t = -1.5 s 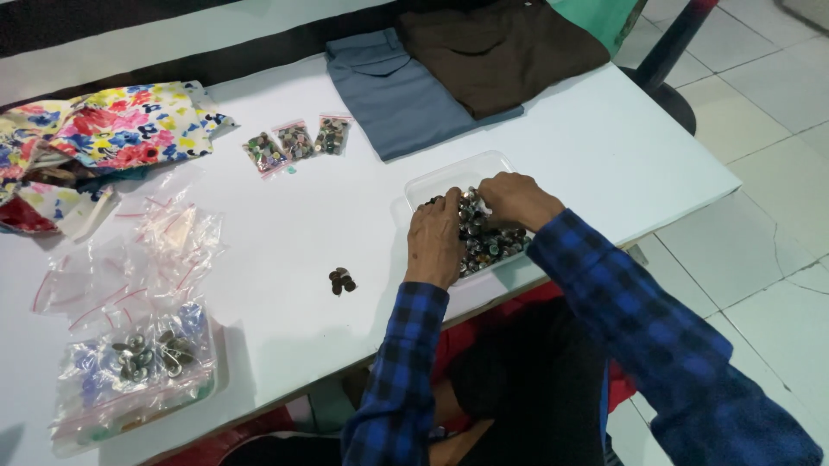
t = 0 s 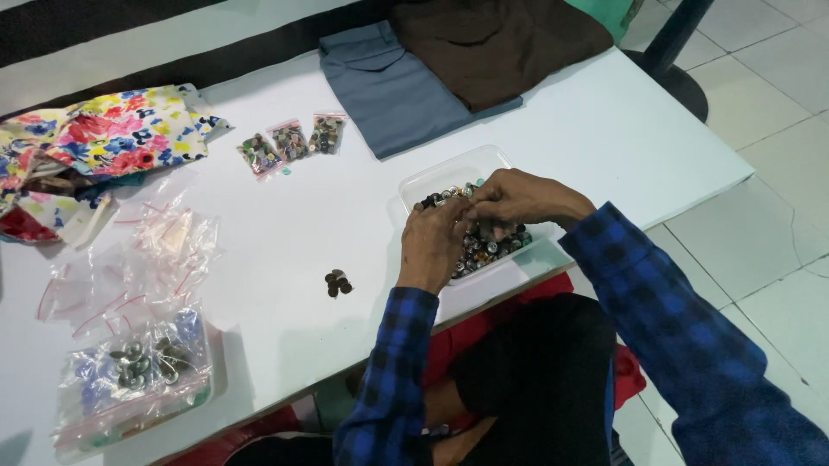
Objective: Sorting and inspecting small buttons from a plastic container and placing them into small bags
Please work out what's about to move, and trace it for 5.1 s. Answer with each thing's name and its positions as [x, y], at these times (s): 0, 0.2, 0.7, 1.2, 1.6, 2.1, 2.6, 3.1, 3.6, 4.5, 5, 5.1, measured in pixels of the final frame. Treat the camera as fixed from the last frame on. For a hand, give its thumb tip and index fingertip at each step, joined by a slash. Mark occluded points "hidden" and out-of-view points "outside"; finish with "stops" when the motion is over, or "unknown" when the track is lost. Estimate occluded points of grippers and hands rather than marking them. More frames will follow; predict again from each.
small dark button: hidden hidden hidden hidden hidden hidden hidden hidden [476, 212] [369, 286] [338, 305] [339, 307]
small dark button: hidden hidden hidden hidden hidden hidden hidden hidden hidden [355, 293] [329, 309] [328, 310]
left hand: [466, 225]/[468, 207] [462, 217]/[469, 208] [470, 218]/[471, 210] [469, 215]/[473, 209] [461, 210]/[466, 200] [459, 212]/[461, 205] [459, 212]/[465, 195] [470, 223]/[471, 204] [470, 221]/[472, 213] [353, 297]/[353, 296] [332, 313]/[327, 308] [331, 316]/[326, 310]
right hand: [471, 216]/[468, 228] [488, 199]/[476, 203] [483, 205]/[478, 210] [488, 210]/[483, 206] [475, 181]/[464, 183] [490, 205]/[490, 200] [505, 214]/[499, 211] [480, 212]/[475, 211] [487, 209]/[475, 207] [382, 284]/[368, 287] [346, 303]/[341, 301] [347, 303]/[342, 301]

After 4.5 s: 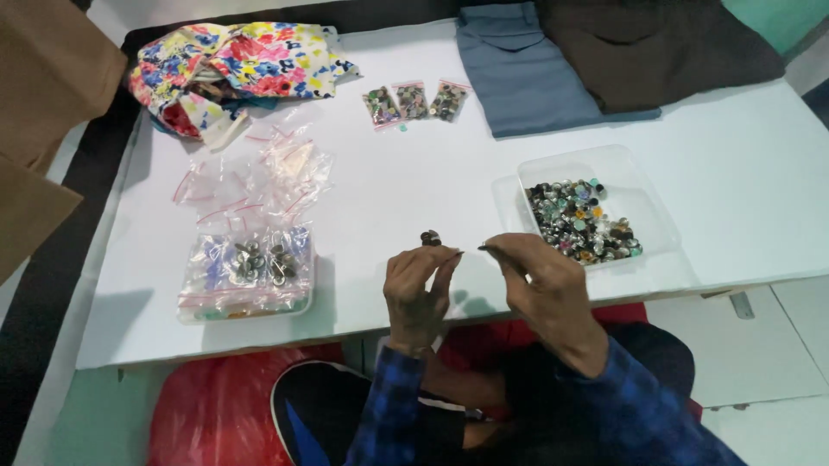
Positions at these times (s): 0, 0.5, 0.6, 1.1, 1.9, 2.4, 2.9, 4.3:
small dark button: [483, 247] [429, 262] [429, 264] [429, 260] hidden hidden hidden hidden
small dark button: [460, 252] [420, 264] [419, 264] [417, 264] hidden hidden hidden hidden
small empty clear zip bag: hidden hidden hidden hidden hidden hidden [275, 191] [309, 214]
left hand: [456, 255]/[458, 254] [421, 268]/[419, 262] [420, 270]/[417, 263] [420, 268]/[414, 262] [416, 269]/[406, 262] [356, 248]/[359, 238] [339, 252]/[337, 231] [345, 249]/[302, 221]
right hand: [496, 250]/[484, 248] [436, 262]/[432, 259] [436, 263]/[434, 259] [436, 262]/[435, 241] [427, 261]/[429, 238] [409, 229]/[409, 213] [291, 213]/[280, 196] [321, 217]/[324, 215]

